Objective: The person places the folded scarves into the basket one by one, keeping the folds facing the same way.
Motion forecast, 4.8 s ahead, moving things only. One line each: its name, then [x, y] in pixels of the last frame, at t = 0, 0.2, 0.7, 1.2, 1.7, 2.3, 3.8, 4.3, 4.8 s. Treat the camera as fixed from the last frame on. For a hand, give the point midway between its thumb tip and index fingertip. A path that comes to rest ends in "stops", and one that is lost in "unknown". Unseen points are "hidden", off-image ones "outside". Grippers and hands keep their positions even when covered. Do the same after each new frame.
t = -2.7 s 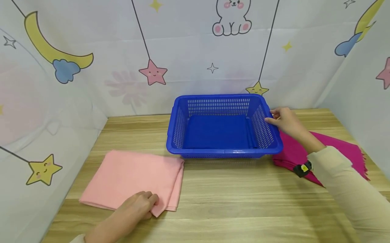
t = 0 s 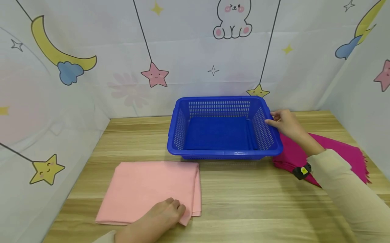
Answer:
light pink folded scarf: [152, 190] [154, 191] [158, 193] [160, 194] [165, 194] [171, 195] [187, 198] [194, 201] [199, 202]
left hand: [173, 211] [174, 211] [179, 210] [182, 210] [187, 211] [193, 213] [211, 221] [224, 233] [230, 237]

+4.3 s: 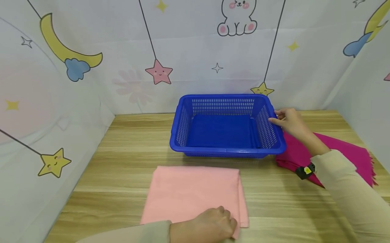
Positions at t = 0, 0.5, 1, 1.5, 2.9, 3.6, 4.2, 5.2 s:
light pink folded scarf: [196, 197] [200, 198] [204, 200] [207, 201] [212, 203] stops
left hand: [225, 230] [231, 234] [233, 232] [235, 233] [243, 239] [240, 229] [223, 199] [184, 165]
right hand: [267, 116] [267, 116] [267, 116] [267, 116] [267, 116] [271, 115] [281, 123] [282, 162]

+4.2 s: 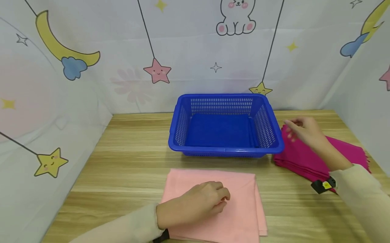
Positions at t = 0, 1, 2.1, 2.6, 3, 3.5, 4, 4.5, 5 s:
left hand: [221, 198] [182, 165] [168, 185] [167, 191] [168, 194] stops
right hand: [279, 123] [280, 161] [253, 190] [251, 194] [250, 198] [249, 200] [245, 203] stops

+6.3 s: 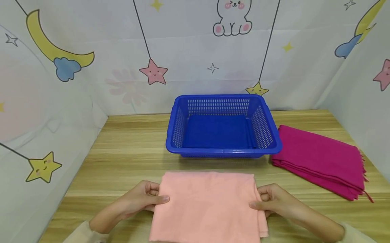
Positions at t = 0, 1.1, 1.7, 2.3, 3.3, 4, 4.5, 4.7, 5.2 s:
light pink folded scarf: [208, 206] [210, 201] [212, 197] [214, 187] [218, 161] [219, 146] [220, 136] [220, 132] [222, 124]
left hand: [167, 197] [164, 191] [164, 186] [165, 173] [170, 147] [173, 134] [176, 125] [177, 122] [180, 115]
right hand: [246, 203] [252, 194] [257, 188] [259, 175] [259, 152] [258, 139] [256, 129] [256, 126] [256, 119]

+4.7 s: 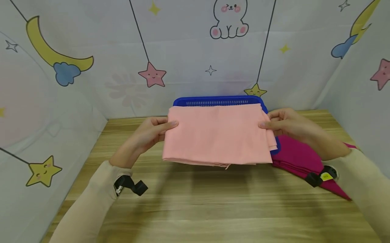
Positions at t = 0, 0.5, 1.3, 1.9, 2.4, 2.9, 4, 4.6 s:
light pink folded scarf: [219, 134] [220, 126] [219, 123] [219, 126] [220, 128] [221, 129] stops
left hand: [176, 124] [179, 117] [182, 114] [185, 118] [187, 120] [188, 121] [190, 123] [190, 125]
right hand: [254, 127] [253, 120] [248, 115] [245, 117] [244, 118] [243, 120] [243, 125] [245, 123]

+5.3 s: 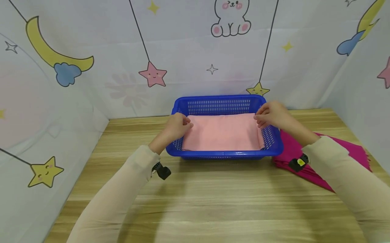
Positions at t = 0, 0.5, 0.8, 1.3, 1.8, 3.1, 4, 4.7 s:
left hand: [189, 124] [184, 118] [179, 117] [172, 115] [168, 116] [170, 120] stops
right hand: [250, 118] [261, 114] [270, 117] [281, 128] [286, 145] [281, 166] [283, 165] [284, 163]

